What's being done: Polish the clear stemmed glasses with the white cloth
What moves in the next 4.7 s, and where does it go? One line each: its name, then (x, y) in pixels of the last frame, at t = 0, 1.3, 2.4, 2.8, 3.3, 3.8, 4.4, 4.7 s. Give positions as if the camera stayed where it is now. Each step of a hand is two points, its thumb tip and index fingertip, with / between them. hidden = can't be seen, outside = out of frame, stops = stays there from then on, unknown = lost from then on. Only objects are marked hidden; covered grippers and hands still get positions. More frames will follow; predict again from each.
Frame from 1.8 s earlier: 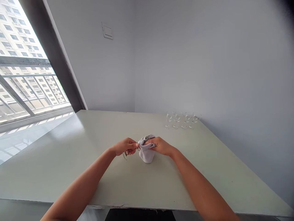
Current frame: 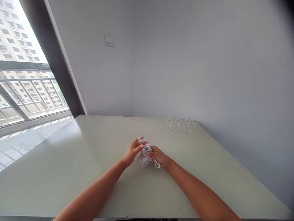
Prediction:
white cloth: (147, 157) (143, 143) (148, 167) (152, 167) (151, 167) (150, 166) (152, 158) (144, 156)
clear stemmed glass: (143, 146) (131, 141) (141, 144) (159, 132) (161, 125) stops
left hand: (143, 145)/(144, 138) (131, 137)/(133, 140) (147, 148)/(140, 136) (151, 159)/(151, 153) (151, 160)/(152, 156) (148, 155)/(150, 155) (137, 145)/(140, 145) (127, 142)/(129, 132)
right hand: (147, 154)/(145, 154) (145, 154)/(141, 151) (145, 149)/(144, 145) (158, 135)/(157, 134) (160, 128)/(159, 127) (162, 137)/(159, 141) (162, 150)/(162, 151) (153, 175)/(151, 166)

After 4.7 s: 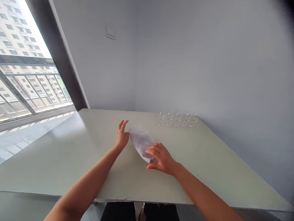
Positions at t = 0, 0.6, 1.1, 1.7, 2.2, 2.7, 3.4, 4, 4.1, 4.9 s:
white cloth: (142, 144) (145, 144) (131, 125) (67, 133) (41, 156) (98, 160) (134, 141) (150, 118) (148, 122) (194, 143)
left hand: (127, 133)/(129, 123) (151, 155)/(153, 143) (136, 129)/(137, 123) (77, 132)/(72, 129) (57, 154)/(49, 148) (104, 166)/(105, 151) (125, 146)/(125, 138) (126, 146)/(127, 141) stops
right hand: (151, 162)/(150, 154) (151, 158)/(151, 163) (151, 159)/(153, 165) (151, 159)/(154, 165) (152, 160)/(153, 165) (151, 156)/(151, 161) (128, 149)/(131, 138) (142, 120)/(147, 117) (140, 124)/(144, 119) (187, 146)/(187, 139)

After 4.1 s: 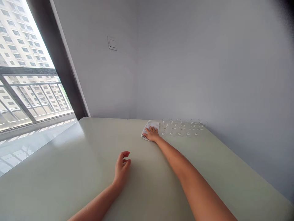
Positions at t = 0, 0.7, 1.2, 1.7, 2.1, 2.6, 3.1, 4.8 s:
white cloth: (151, 131) (202, 155) (243, 198) (172, 174) (168, 171) (170, 173) stops
clear stemmed glass: (165, 128) (165, 128) (165, 128) (165, 128) (165, 128) (165, 128) (150, 127) (102, 126)
left hand: (129, 160)/(129, 155) (129, 162)/(129, 156) (132, 163)/(133, 157) (132, 163)/(133, 158) (133, 160)/(134, 154) (166, 132)/(160, 124) (148, 126)/(147, 126) (173, 127)/(172, 127)
right hand: (142, 133)/(146, 128) (195, 159)/(194, 150) (227, 201)/(228, 184) (167, 189)/(163, 168) (155, 159)/(158, 159) (158, 158)/(159, 160) (158, 159)/(159, 161) (159, 158)/(159, 159)

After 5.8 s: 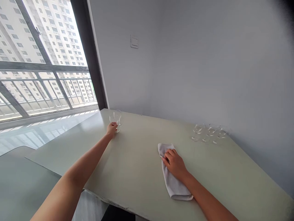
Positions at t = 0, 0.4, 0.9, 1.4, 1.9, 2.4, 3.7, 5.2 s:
clear stemmed glass: (196, 132) (196, 132) (196, 132) (161, 131) (124, 131) (110, 128) stops
clear stemmed glass: (208, 133) (208, 133) (208, 133) (208, 133) (208, 133) (208, 133) hidden (103, 135)
left hand: (118, 125)/(117, 124) (130, 130)/(129, 126) (195, 133)/(194, 133) unknown

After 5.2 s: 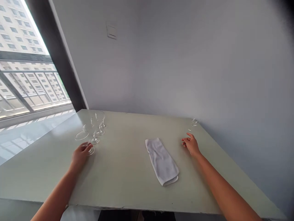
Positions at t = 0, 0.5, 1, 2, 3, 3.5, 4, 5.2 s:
white cloth: (162, 161) (162, 161) (162, 161) (161, 164) (135, 141) (180, 127) (209, 150) (161, 147)
clear stemmed glass: (193, 124) (194, 126) (160, 127) (81, 158) (79, 154) stops
right hand: (184, 140)/(187, 133) (189, 128)/(194, 126) (155, 133)/(154, 129) (162, 164)/(158, 157) (131, 148)/(129, 139) (174, 128)/(176, 124) (201, 149)/(203, 144) (154, 151)/(154, 142)

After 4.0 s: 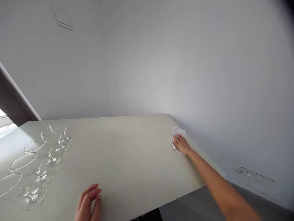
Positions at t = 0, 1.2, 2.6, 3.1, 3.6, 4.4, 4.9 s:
white cloth: (179, 140) (138, 148) (140, 150) (140, 151) (147, 149) (130, 164) (128, 160)
clear stemmed glass: (62, 131) hidden (115, 135) (121, 142) (120, 144) (125, 148) (127, 147)
right hand: (173, 140)/(174, 135) (132, 154)/(132, 144) (134, 147)/(136, 138) (139, 144)/(136, 144) (143, 139)/(139, 138) (129, 152)/(125, 150) (131, 149)/(128, 147)

